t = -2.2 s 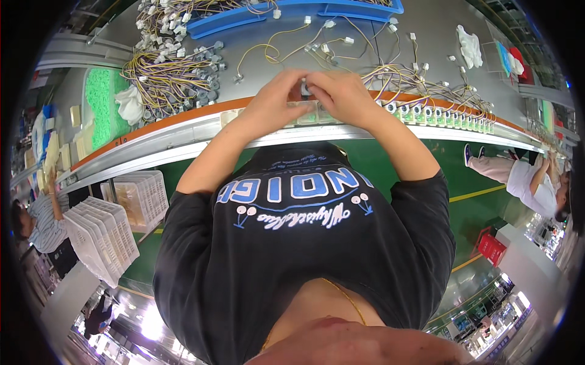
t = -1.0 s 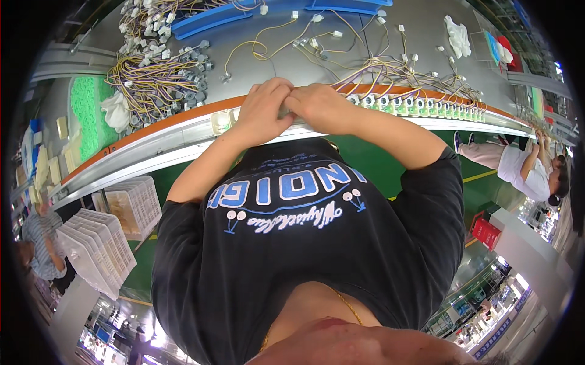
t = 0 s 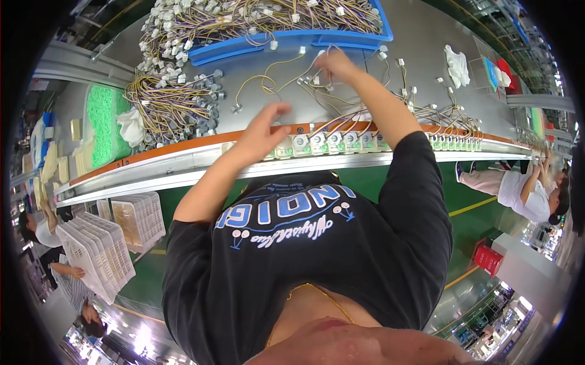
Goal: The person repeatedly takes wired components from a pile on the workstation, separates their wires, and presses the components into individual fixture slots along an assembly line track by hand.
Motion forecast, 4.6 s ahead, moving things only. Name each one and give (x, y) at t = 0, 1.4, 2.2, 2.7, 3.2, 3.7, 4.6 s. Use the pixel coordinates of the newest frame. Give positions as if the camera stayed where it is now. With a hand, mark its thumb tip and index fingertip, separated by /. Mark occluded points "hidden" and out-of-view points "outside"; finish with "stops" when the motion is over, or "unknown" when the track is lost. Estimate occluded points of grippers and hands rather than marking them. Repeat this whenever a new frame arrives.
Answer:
round gray component with wires: (322, 60) (288, 107) (285, 127) (277, 145) (276, 146) (279, 149) (286, 144)
left hand: (290, 131)/(291, 106) (296, 113)/(290, 98) (287, 145)/(285, 118) (282, 159)/(282, 131) (282, 157)/(280, 129) (283, 157)/(282, 129) (280, 145)/(279, 135)
right hand: (313, 64)/(315, 65) (297, 104)/(298, 106) (291, 130)/(289, 124) (291, 146)/(286, 139) (289, 147)/(284, 140) (288, 150)/(285, 141) (373, 84)/(369, 79)

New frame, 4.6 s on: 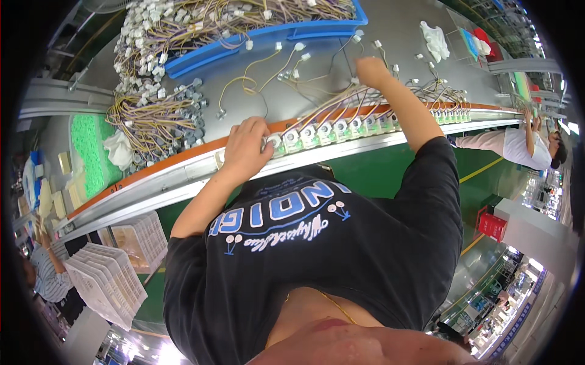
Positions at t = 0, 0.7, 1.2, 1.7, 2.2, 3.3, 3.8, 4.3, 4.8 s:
round gray component with wires: (356, 80) (255, 59) (292, 86) (244, 76) (276, 95) (254, 150) (248, 150) (257, 145) (255, 144)
left hand: (269, 144)/(265, 134) (269, 63)/(266, 48) (256, 77)/(257, 96) (258, 76)/(251, 74) (273, 111)/(272, 93) (251, 158)/(250, 129) (255, 161)/(251, 134) (251, 146)/(247, 133) (200, 137)/(192, 124)
right hand: (352, 69)/(348, 65) (258, 61)/(262, 61) outside/(417, 0) (405, 2)/(393, 5) (298, 85)/(299, 81) (260, 144)/(256, 139) (258, 152)/(253, 141) (269, 136)/(267, 129) (299, 66)/(292, 64)

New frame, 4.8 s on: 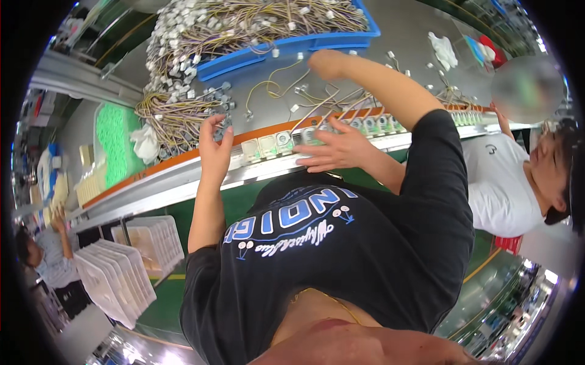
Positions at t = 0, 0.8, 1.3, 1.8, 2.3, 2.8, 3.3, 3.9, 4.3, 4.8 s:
round gray component with wires: hidden (273, 65) (251, 102) (258, 111) (265, 145) (263, 147) (261, 147) (267, 145) stops
round gray component with wires: hidden hidden hidden hidden (296, 97) (296, 97) (296, 97) (317, 82) (328, 75) (272, 85)
left hand: (232, 129)/(224, 117) (239, 112)/(231, 96) (258, 107)/(250, 97) (271, 123)/(261, 105) (271, 159)/(265, 132) (272, 158)/(267, 132) (270, 153)/(267, 130) (263, 147)/(262, 137) (261, 149)/(261, 139) (256, 127)/(254, 105)
right hand: (322, 74)/(316, 72) (279, 71)/(279, 72) (262, 101)/(261, 99) (266, 111)/(260, 107) (271, 145)/(262, 139) (274, 147)/(266, 137) (269, 150)/(264, 142) (335, 84)/(336, 80) (327, 82)/(330, 81) (281, 86)/(283, 86)

